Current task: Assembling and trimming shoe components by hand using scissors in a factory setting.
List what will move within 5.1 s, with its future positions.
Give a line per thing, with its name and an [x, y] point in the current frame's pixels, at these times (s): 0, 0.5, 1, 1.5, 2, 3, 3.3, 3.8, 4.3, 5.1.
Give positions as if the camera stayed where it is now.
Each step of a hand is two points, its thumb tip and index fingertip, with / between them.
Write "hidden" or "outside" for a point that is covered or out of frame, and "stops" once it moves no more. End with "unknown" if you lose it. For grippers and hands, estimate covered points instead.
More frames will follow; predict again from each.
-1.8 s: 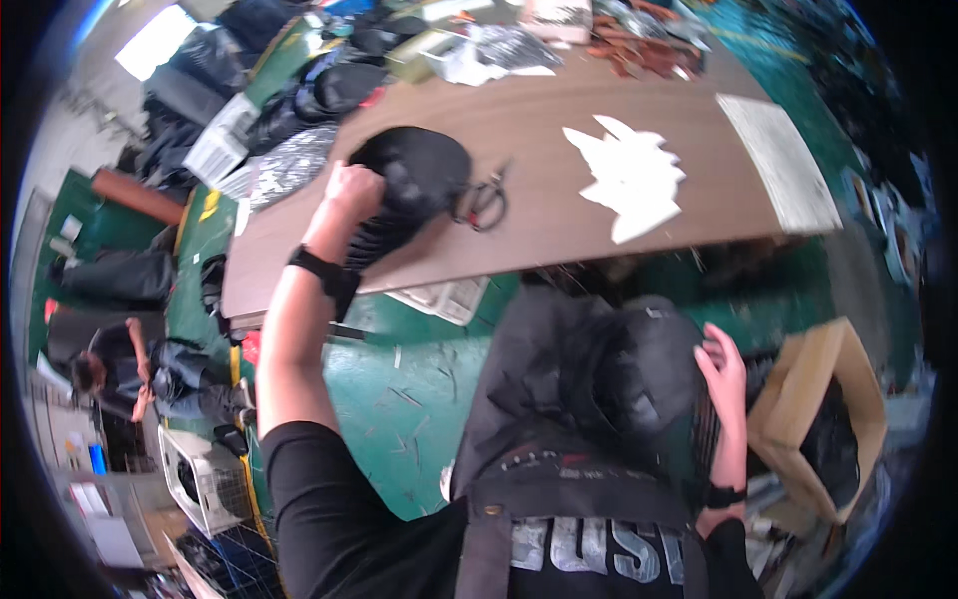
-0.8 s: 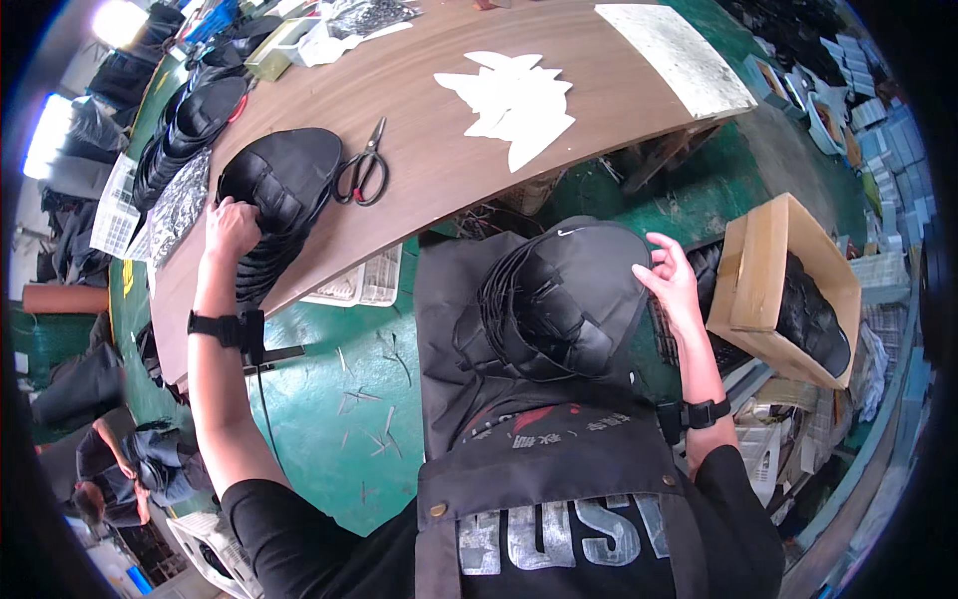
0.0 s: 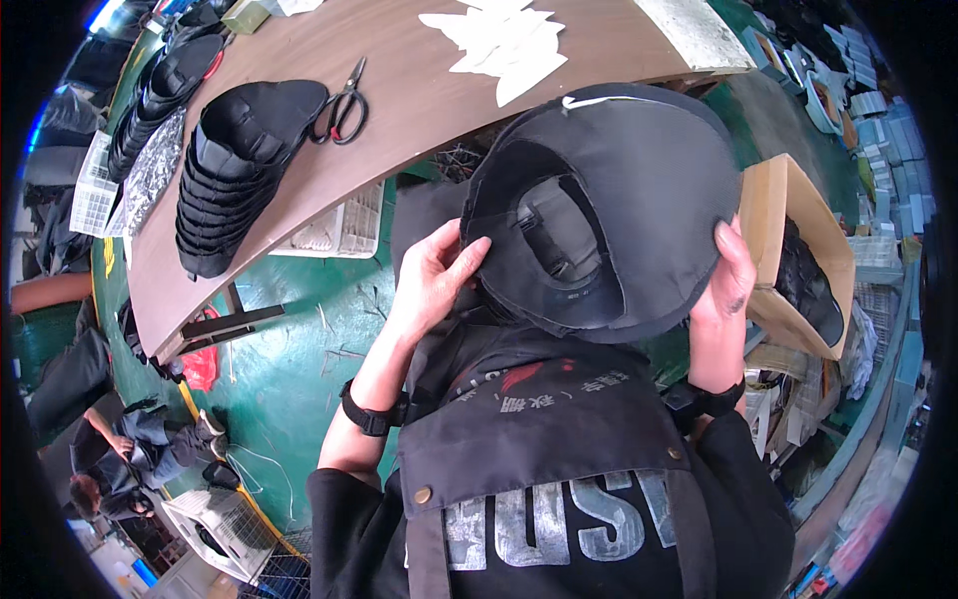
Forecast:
black shoe upper with white edge strip: [602, 210] [627, 319] [608, 357] [599, 354] [596, 348] [558, 356] [560, 358] [564, 371] [573, 369] [557, 393]
black-handled scissors: [346, 106] [346, 106] [346, 106] [346, 106] [353, 105] [487, 268] [480, 271] [480, 279] [479, 279] [491, 279]
left hand: [487, 244]/[490, 230] [493, 259]/[497, 255] [510, 275]/[518, 255] [504, 257]/[514, 262] [341, 125]/[336, 123] [458, 305]/[462, 249] [453, 313]/[458, 265] [454, 317]/[461, 272] [446, 319]/[453, 270] [457, 313]/[468, 268]
right hand: [722, 229]/[696, 173] [585, 278]/[552, 263] [574, 230]/[560, 220] [571, 232]/[549, 218] [600, 219]/[577, 204] [587, 227]/[577, 218] [587, 229]/[577, 219] [583, 238]/[557, 231] [603, 229]/[554, 228] [579, 252]/[527, 257]

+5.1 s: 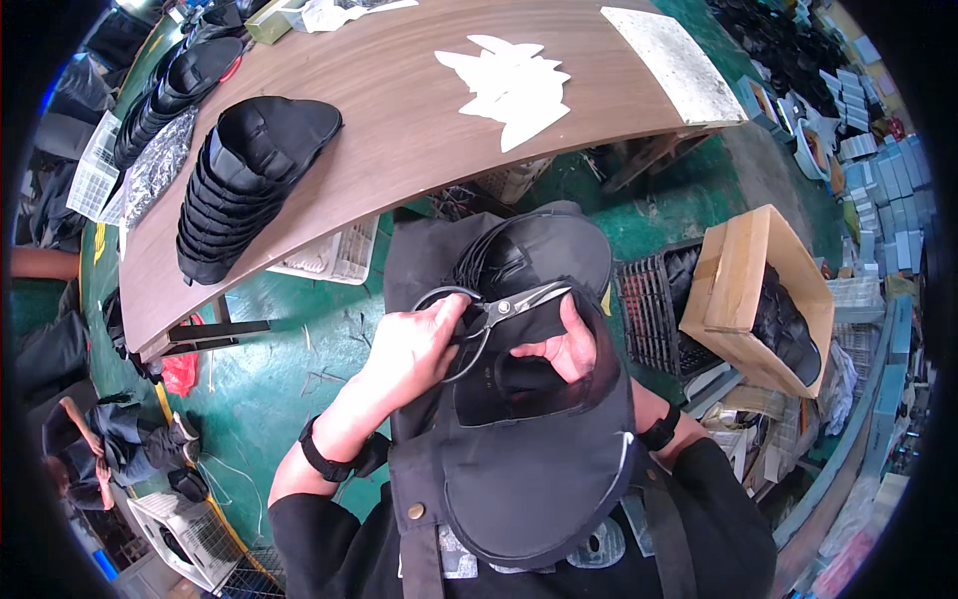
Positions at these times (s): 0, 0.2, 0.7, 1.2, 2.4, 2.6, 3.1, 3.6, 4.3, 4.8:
black shoe upper with white edge strip: [539, 425] [581, 421] [601, 410] [623, 399] [644, 361] [644, 361] [654, 350] [661, 334] [641, 280] [638, 280]
black-handled scissors: [485, 314] [456, 262] [353, 141] stops
white half-moon stiffener: [534, 126] [534, 126] [534, 126] [534, 126] [514, 145] [495, 151] [478, 146] [447, 128] [433, 133] [434, 131]
left hand: [450, 345]/[465, 303] [466, 304]/[466, 288] [432, 174]/[422, 161] [591, 305]/[582, 302] [505, 162]/[496, 144] [489, 175]/[479, 154] [463, 162]/[462, 157] [440, 148]/[436, 146] [442, 140]/[441, 139] [446, 139]/[442, 137]
right hand: [568, 295]/[519, 297] [579, 288]/[525, 293] [578, 285]/[553, 287] [602, 290]/[581, 272] [610, 291]/[599, 279] [609, 295]/[598, 285] [613, 302]/[596, 279] [610, 293]/[594, 261] [588, 271]/[568, 240] [590, 274]/[570, 241]

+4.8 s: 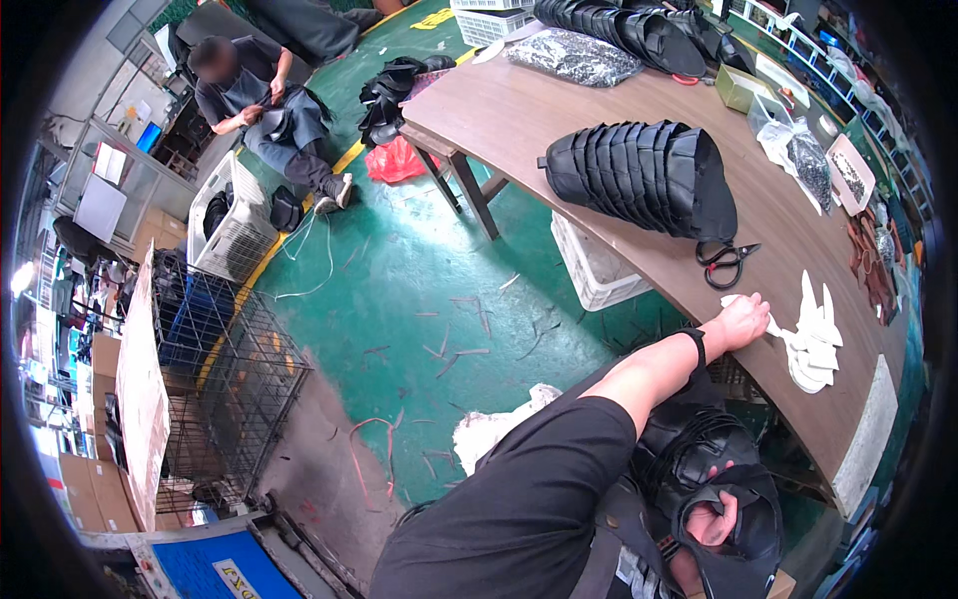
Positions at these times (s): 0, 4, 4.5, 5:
black shoe upper with white edge strip: [728, 530] hidden hidden [704, 521]
white half-moon stiffener: [754, 313] [684, 376] stops
left hand: [755, 328]/[754, 323] [684, 375]/[675, 370] [684, 374]/[676, 370] [688, 373]/[682, 376]

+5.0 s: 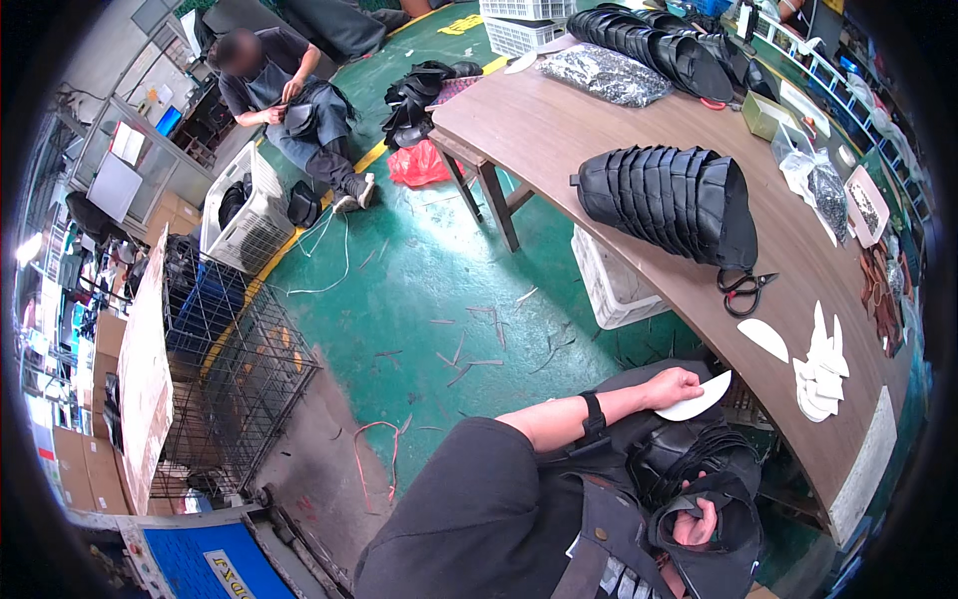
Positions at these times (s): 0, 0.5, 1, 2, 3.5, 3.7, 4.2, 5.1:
black shoe upper with white edge strip: [707, 539] [703, 542] [683, 559] [691, 571] [680, 571] [675, 567] [681, 570] [725, 566]
white half-moon stiffener: [698, 398] [707, 417] [682, 480] [692, 488] [691, 488] [691, 487] hidden hidden
left hand: [701, 393]/[694, 396] [710, 416]/[703, 416] [700, 467]/[688, 460] [706, 481]/[699, 474] [686, 489]/[703, 466] [690, 486]/[716, 467] [702, 500]/[723, 474] [715, 504]/[732, 503]
right hand: [704, 506]/[712, 484] [701, 494]/[695, 488] [676, 504]/[690, 475] [680, 514]/[705, 471] [688, 518]/[714, 470] [695, 534]/[717, 474] [698, 493]/[703, 481] [736, 489]/[740, 473]

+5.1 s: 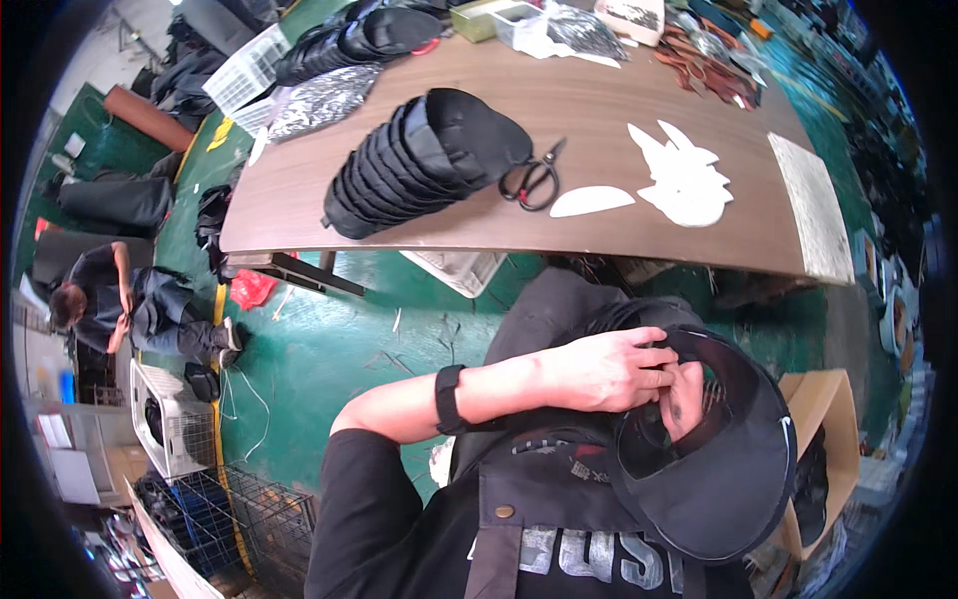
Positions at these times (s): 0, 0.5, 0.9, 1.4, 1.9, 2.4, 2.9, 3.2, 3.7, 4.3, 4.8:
black shoe upper with white edge strip: [704, 442] [471, 132] [464, 121] [475, 120] [498, 134] stops
black shoe upper: [651, 314] [651, 314] [651, 361] [663, 366] [695, 378] [690, 443] [685, 435] [695, 424] [701, 425] stops
white half-moon stiffener: [591, 199] [591, 199] [591, 199] [591, 199] [591, 199] [591, 199] [591, 199] [597, 197] [601, 223] [600, 206] [601, 208]
left hand: [637, 398]/[659, 382] [449, 168]/[441, 157] [418, 180]/[416, 175] [471, 208]/[482, 185] [609, 354]/[603, 337] [615, 364]/[617, 371] [618, 356]/[613, 364] [609, 239]/[589, 194] [570, 244]/[573, 233] [584, 223]/[583, 218] [583, 216]/[580, 214]
right hand: [666, 356]/[658, 339] [710, 366]/[711, 353] [697, 361]/[718, 341] [705, 368]/[724, 355] [749, 399]/[761, 358] [679, 409]/[661, 376] [656, 378]/[644, 364] [668, 365]/[658, 353] [675, 369]/[665, 357] [677, 382]/[668, 370] [679, 392]/[670, 379]

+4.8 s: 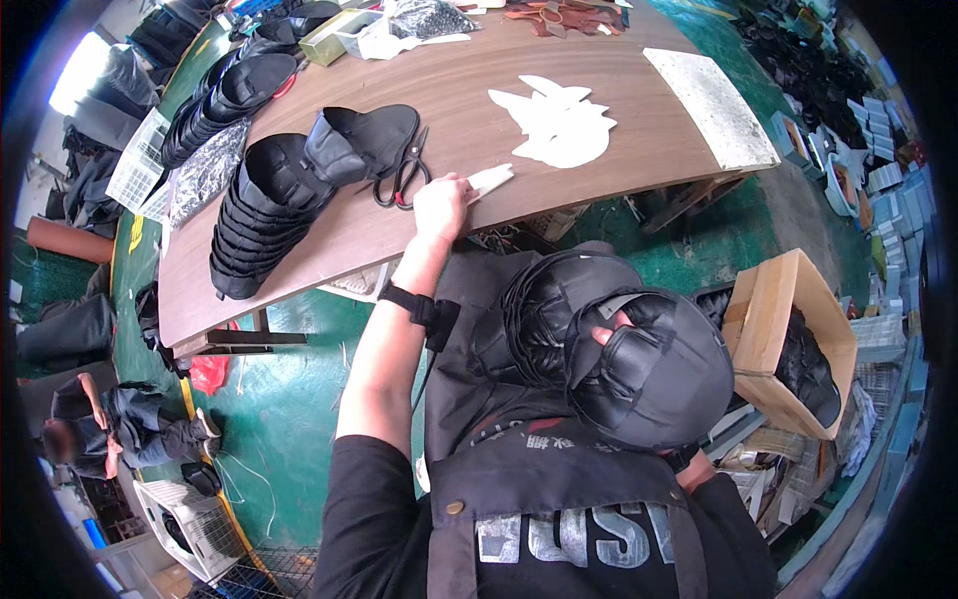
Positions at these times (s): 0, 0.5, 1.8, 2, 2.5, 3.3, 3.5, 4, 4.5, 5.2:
black shoe upper: [650, 368] [648, 365] [622, 393] [626, 400] [620, 396] [625, 394] [626, 388] [615, 390] [633, 405] [648, 394]
white half-moon stiffener: [485, 180] [498, 213] [548, 346] [547, 354] [549, 345] [549, 347] [561, 336] [549, 329] [550, 344] [566, 338]
white half-moon stiffener: [495, 183] hidden [474, 203] stops
left hand: [470, 194]/[467, 193] [487, 216]/[482, 215] [548, 340]/[536, 325] [550, 348]/[536, 317] [549, 359]/[521, 359] [544, 371]/[539, 359] [552, 371]/[541, 357] [543, 341]/[527, 335] [559, 348]/[538, 347] [577, 352]/[563, 340]
right hand: [620, 334]/[607, 324] [605, 328]/[593, 319] [580, 324]/[569, 316] [581, 328]/[570, 320] [575, 330]/[565, 324] [572, 332]/[562, 326] [576, 331]/[568, 326] [576, 328]/[567, 323] [573, 326]/[568, 323] [587, 316]/[588, 295]

